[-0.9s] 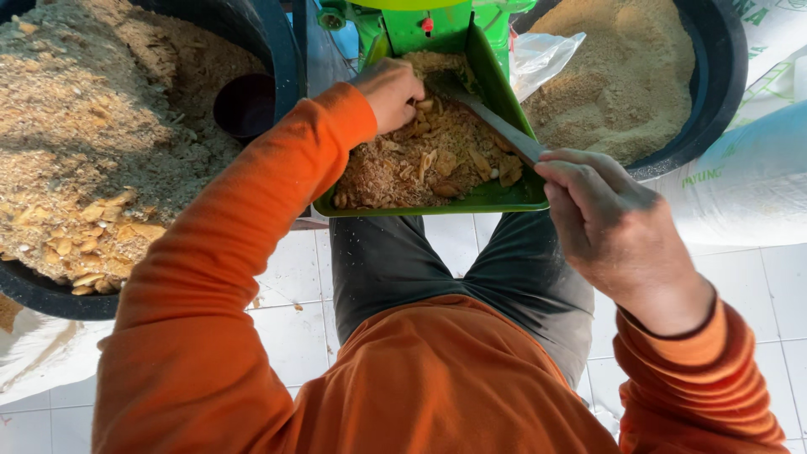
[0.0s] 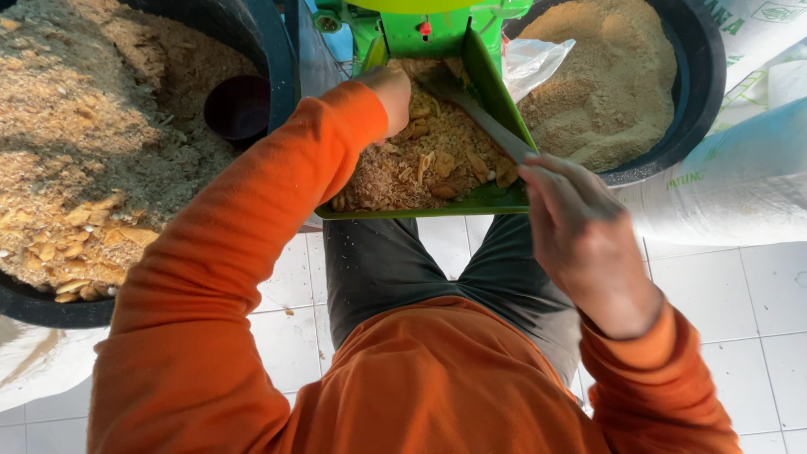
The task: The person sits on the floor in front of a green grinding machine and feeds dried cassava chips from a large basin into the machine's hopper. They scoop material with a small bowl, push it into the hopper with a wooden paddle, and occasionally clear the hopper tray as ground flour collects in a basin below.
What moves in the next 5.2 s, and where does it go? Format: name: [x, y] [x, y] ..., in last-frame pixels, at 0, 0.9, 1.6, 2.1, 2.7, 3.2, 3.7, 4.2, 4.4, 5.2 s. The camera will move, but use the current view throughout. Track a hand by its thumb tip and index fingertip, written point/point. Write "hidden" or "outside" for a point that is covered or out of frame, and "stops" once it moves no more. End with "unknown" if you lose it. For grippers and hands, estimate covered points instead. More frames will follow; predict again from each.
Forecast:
wooden paddle: [489, 125] [594, 177] [488, 124] [476, 120] [471, 102] [458, 107] [651, 230] [486, 125] [476, 125] [483, 110]
small pile of crumbled cassava chips: [422, 154] [423, 129] [424, 130] [414, 121] [412, 121] [417, 121] [421, 125] [406, 121] [401, 118] [413, 119]
left hand: [391, 111]/[388, 111] [472, 171]/[457, 164] [421, 185]/[421, 154] [433, 169]/[419, 132] [437, 172]/[417, 136] [438, 172]/[422, 137] [440, 190]/[430, 155] [439, 187]/[429, 146] stops
right hand: [533, 187]/[529, 171] [727, 265]/[730, 243] [524, 187]/[529, 175] [511, 179]/[509, 163] [502, 162]/[501, 145] [487, 157]/[480, 136] [722, 292]/[717, 268] [542, 180]/[543, 162] [528, 179]/[531, 167] [526, 171]/[526, 148]

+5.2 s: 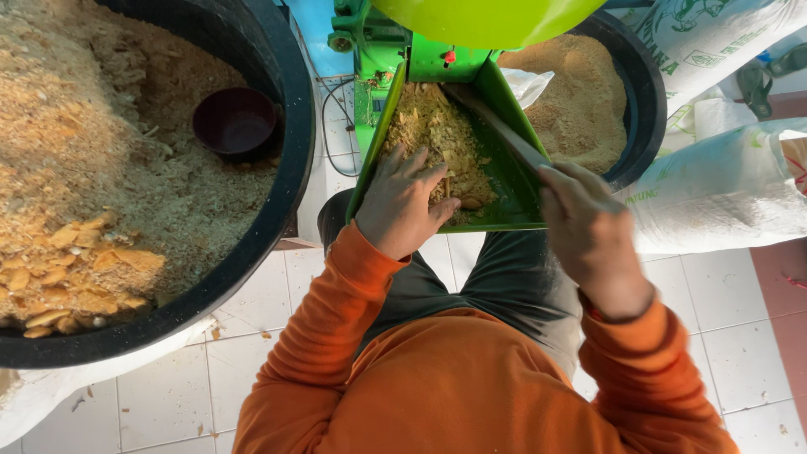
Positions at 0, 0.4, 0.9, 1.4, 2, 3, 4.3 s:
wooden paddle: [509, 136] [500, 135] [503, 146] [501, 134] [504, 139] [533, 165] [529, 158]
small pile of crumbled cassava chips: [438, 141] [436, 143] [436, 145] [437, 142] [436, 144] [429, 169] [421, 168]
left hand: [455, 206]/[442, 167] [457, 206]/[442, 166] [458, 204]/[443, 165] [453, 205]/[441, 170] [455, 205]/[442, 173] [411, 143]/[407, 143] [422, 70]/[420, 79]
right hand: [548, 192]/[549, 171] [534, 186]/[531, 163] [558, 208]/[553, 187] [520, 179]/[516, 154] [530, 178]/[525, 152] [576, 230]/[572, 207] [552, 218]/[552, 193]

